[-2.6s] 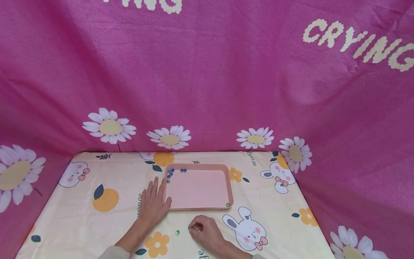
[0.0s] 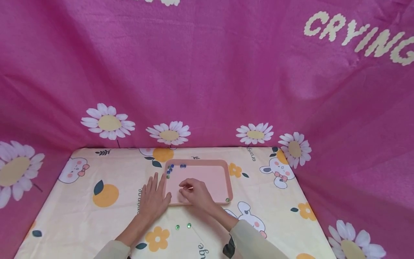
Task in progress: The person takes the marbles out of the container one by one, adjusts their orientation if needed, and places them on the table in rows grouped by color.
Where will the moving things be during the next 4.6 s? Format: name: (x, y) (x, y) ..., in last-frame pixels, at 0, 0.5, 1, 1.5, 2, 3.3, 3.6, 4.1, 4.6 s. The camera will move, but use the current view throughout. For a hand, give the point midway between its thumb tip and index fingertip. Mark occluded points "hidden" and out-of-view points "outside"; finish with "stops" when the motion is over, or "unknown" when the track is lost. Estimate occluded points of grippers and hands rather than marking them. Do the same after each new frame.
green glass marble: (168, 177) (168, 177) (168, 177) (168, 177) (168, 175) (170, 174) (177, 179) (193, 189) (200, 203)
right hand: (184, 185) (176, 178) (174, 177) (173, 175) (173, 173) (174, 172) (181, 176) (195, 186) (202, 201)

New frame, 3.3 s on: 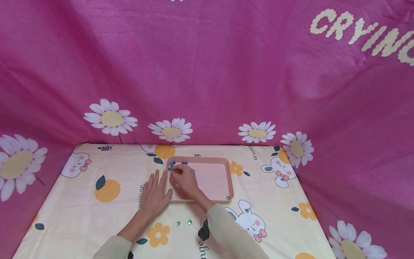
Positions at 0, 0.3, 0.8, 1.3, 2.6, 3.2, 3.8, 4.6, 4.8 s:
green glass marble: (171, 171) (179, 176) (194, 187) (201, 201) (201, 222) stops
right hand: (176, 169) (182, 173) (197, 183) (203, 198) (205, 219) (205, 219) (204, 220) (194, 195) (191, 183)

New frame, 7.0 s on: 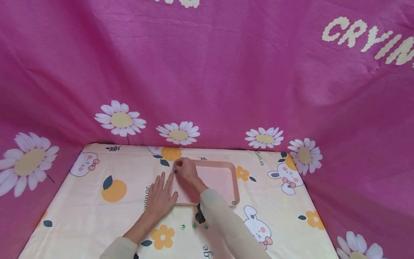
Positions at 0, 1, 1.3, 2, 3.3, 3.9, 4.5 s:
green glass marble: hidden hidden hidden (177, 167) (192, 163) (207, 185) (215, 210)
right hand: (179, 163) (178, 165) (178, 166) (179, 164) (194, 162) (208, 183) (217, 206)

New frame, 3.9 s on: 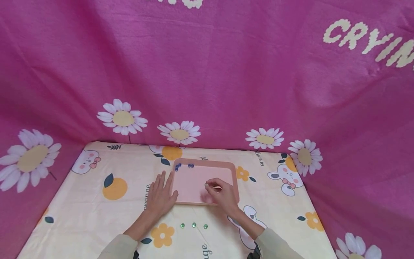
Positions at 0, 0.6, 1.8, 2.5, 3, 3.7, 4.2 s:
green glass marble: (207, 185) (214, 209) (214, 225) stops
right hand: (208, 182) (217, 206) (216, 221) (216, 220) (226, 192) (229, 189) (231, 188)

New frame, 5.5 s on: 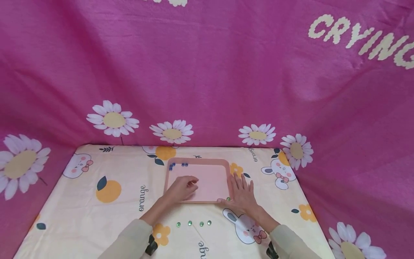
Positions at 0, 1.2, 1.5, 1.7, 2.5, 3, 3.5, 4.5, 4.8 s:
green glass marble: (228, 199) (228, 199) (229, 198) (228, 198) (221, 191) (220, 193) (222, 214) (221, 220) (221, 221)
left hand: (200, 180) (231, 193) (232, 195) (231, 196) (224, 189) (224, 191) (226, 213) (225, 218) (224, 218)

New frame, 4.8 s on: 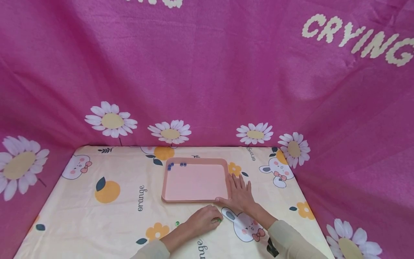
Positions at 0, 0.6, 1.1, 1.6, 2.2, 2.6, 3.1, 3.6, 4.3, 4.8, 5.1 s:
left hand: (223, 217) (220, 208) (190, 185) (173, 179) (174, 177) (175, 176) unknown

